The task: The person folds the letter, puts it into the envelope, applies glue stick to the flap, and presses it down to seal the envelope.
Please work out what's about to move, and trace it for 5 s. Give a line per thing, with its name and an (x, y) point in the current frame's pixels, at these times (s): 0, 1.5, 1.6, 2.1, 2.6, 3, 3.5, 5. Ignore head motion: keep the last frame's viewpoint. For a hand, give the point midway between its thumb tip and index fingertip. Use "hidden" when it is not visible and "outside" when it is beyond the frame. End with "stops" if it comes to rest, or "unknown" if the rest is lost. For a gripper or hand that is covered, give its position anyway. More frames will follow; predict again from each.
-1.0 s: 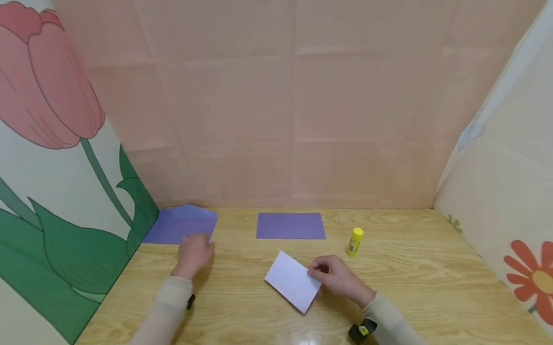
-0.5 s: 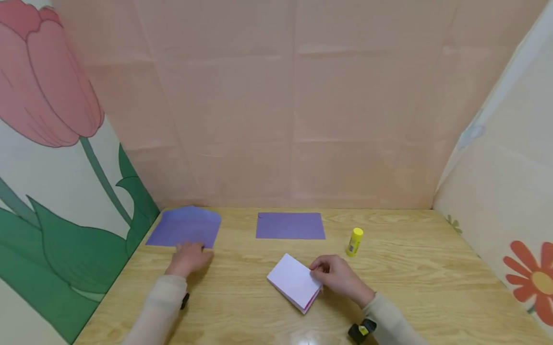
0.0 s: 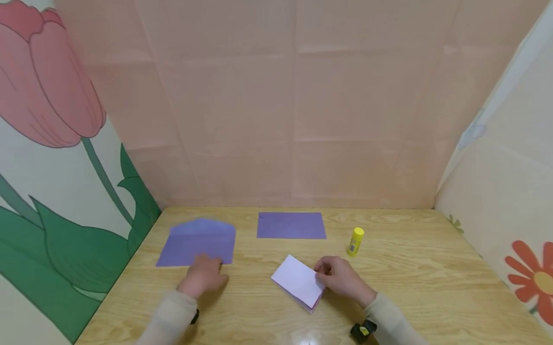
folded white letter: (299, 281) (319, 281) (321, 278) (314, 257) (306, 252) (314, 242) (314, 235) (306, 238)
purple envelope with open flap: (198, 243) (247, 269) (250, 270) (268, 276) (289, 275) (294, 274) (295, 275) (300, 278)
left hand: (233, 270) (285, 307) (287, 308) (306, 321) (326, 322) (282, 283) stops
right hand: (326, 275) (340, 270) (341, 266) (339, 255) (332, 254) (340, 247) (340, 243) (333, 241)

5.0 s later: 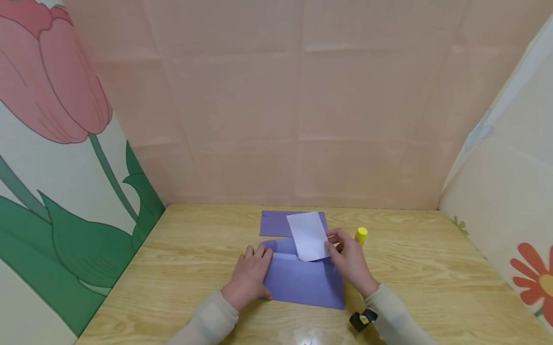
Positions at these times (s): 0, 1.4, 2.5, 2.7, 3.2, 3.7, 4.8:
folded white letter: (309, 237) (297, 253) (290, 257) (289, 257) (290, 257) (291, 260) hidden
purple envelope with open flap: (302, 276) (302, 276) (301, 274) (301, 274) (301, 273) (302, 277) (298, 258)
left hand: (282, 278) (281, 280) (280, 281) (280, 281) (282, 279) (284, 280) (284, 261)
right hand: (336, 240) (324, 251) (314, 264) (313, 266) (313, 266) (315, 266) (319, 253)

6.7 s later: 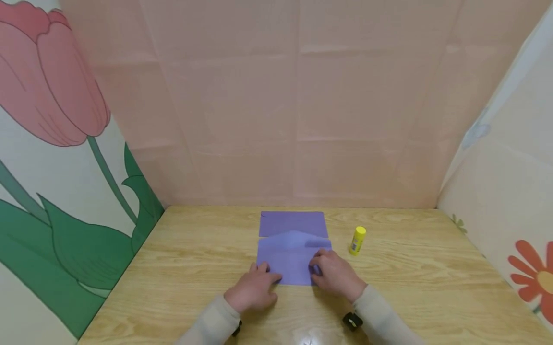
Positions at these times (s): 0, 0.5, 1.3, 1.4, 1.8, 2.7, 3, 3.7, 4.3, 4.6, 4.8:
yellow glue stick: (356, 243) (356, 243) (356, 243) (356, 243) (356, 243) (356, 245) (356, 244) (338, 244) (310, 257) (298, 264) (295, 267)
yellow glue stick cap: (360, 232) (360, 232) (360, 232) (360, 232) (360, 232) (360, 232) (359, 233) (335, 229) (303, 243) (288, 254) (285, 256)
left hand: (289, 287) (290, 286) (289, 283) (288, 281) (273, 267) (251, 264) (254, 265) (267, 261) (289, 255) (294, 252) (296, 254)
right hand: (321, 273) (323, 273) (324, 267) (327, 260) (361, 232) (368, 243) (366, 243) (346, 244) (317, 259) (305, 269) (301, 271)

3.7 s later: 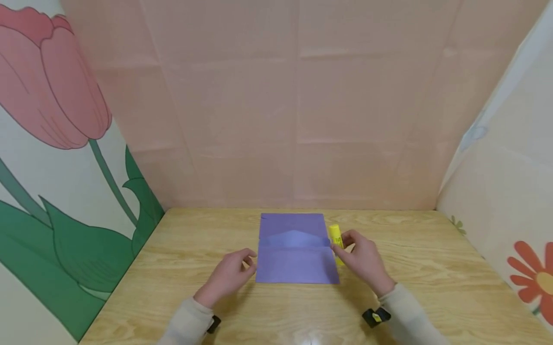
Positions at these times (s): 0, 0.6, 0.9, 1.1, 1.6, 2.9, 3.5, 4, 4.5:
yellow glue stick: (338, 245) (309, 258) (298, 266) (295, 268) (294, 271) (295, 272) (302, 265) (308, 257) (306, 249)
yellow glue stick cap: (334, 231) (303, 245) (288, 255) (285, 257) (283, 260) (279, 265) (255, 258) (233, 254) (232, 255)
left hand: (267, 262) (289, 256) (293, 254) (296, 256) (298, 264) (289, 264) (267, 260) (246, 255) (242, 254)
right hand: (346, 246) (317, 260) (305, 270) (301, 273) (301, 278) (304, 277) (309, 272) (312, 261) (313, 253)

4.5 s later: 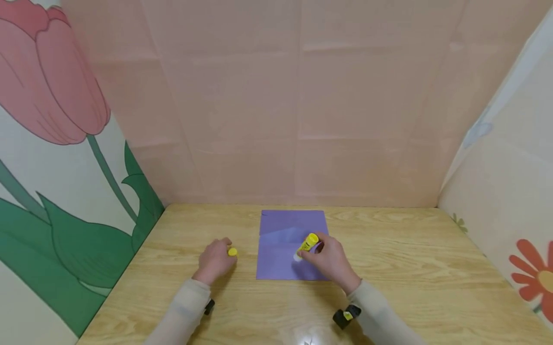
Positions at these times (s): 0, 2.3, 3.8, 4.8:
yellow glue stick: (307, 246) (281, 241) (325, 241) (340, 233)
left hand: (243, 252) (285, 282) (285, 282) (284, 277)
right hand: (314, 251) (289, 245) (331, 244) (346, 236)

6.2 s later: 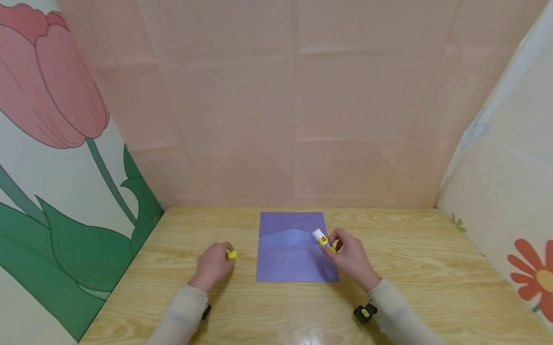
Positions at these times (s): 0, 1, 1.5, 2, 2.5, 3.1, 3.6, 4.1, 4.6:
yellow glue stick: (326, 242) (303, 260) (297, 266) (296, 270) (296, 271) (296, 270) (314, 262) (346, 249) (359, 247)
yellow glue stick cap: (232, 255) (268, 258) (276, 259) (281, 263) (282, 265) (285, 263) (308, 251) (343, 236) (361, 235)
left hand: (242, 257) (275, 258) (284, 258) (287, 261) (288, 266) (292, 264) (282, 256) (279, 253) (280, 252)
right hand: (337, 247) (309, 263) (301, 269) (300, 272) (300, 274) (301, 273) (322, 261) (353, 245) (369, 242)

